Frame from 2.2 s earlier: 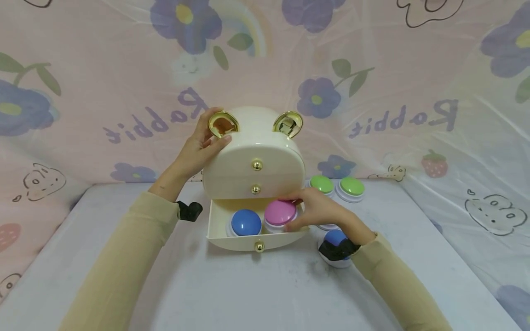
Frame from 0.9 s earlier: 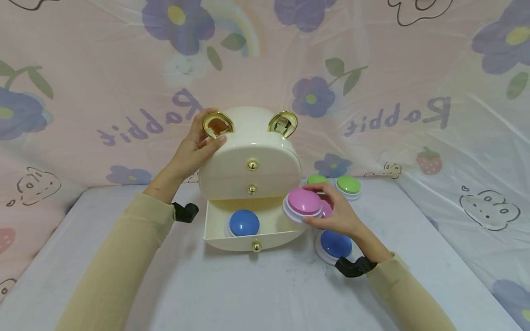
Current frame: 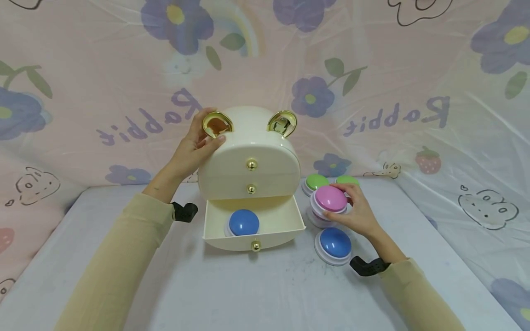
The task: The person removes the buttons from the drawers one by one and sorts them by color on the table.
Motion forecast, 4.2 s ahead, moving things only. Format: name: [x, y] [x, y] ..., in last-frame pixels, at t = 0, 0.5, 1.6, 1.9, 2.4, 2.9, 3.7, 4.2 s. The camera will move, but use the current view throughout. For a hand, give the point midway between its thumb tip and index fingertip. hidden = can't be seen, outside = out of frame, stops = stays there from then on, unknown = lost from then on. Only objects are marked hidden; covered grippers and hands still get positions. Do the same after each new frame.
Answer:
pink button with white base: [330, 200] [345, 199] [357, 209] stops
right hand: [331, 200] [348, 197] [360, 206] [360, 208] [358, 205] [355, 192] [327, 190] [304, 193]

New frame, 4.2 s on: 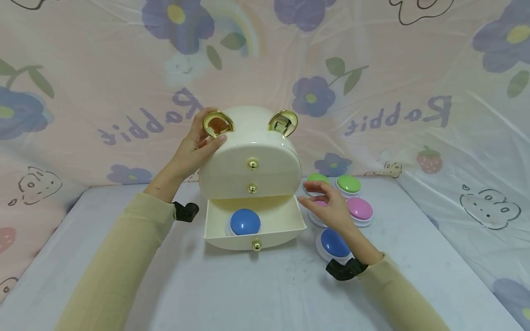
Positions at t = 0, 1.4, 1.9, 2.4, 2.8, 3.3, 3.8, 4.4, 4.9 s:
blue button with white base: [244, 222] [243, 223] [244, 221] [251, 219] [258, 218] [269, 210] [280, 208] [296, 208] [316, 209]
right hand: [305, 192] [246, 222] [244, 224] [250, 221] [258, 218] [268, 209] [281, 208] [296, 207] [317, 208]

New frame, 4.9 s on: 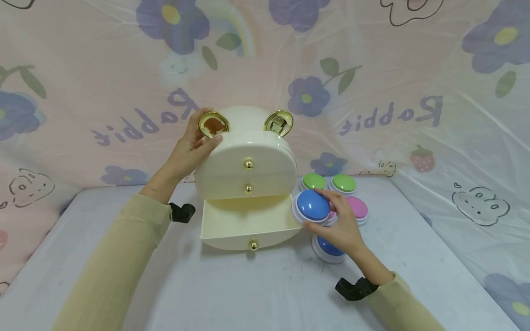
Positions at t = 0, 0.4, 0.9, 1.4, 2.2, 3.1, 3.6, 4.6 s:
blue button with white base: [312, 208] [329, 208] [349, 211] [360, 217] [367, 235] [366, 239] stops
right hand: [313, 207] [331, 207] [353, 209] [364, 216] [373, 235] [357, 211] [337, 204] [293, 223]

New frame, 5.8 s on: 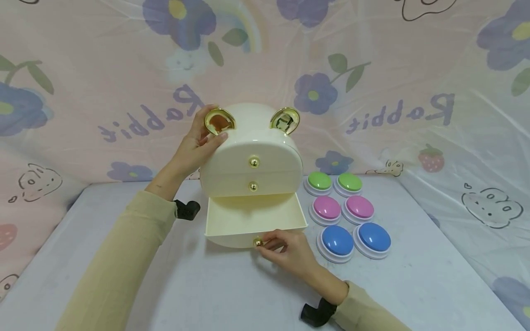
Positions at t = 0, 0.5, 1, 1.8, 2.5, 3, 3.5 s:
cream drawer with gold knob: [257, 225] [256, 225] [255, 222] [253, 209] [252, 207] [252, 204] [252, 202]
right hand: [262, 248] [259, 249] [257, 243] [253, 221] [254, 216] [253, 209] [253, 207]

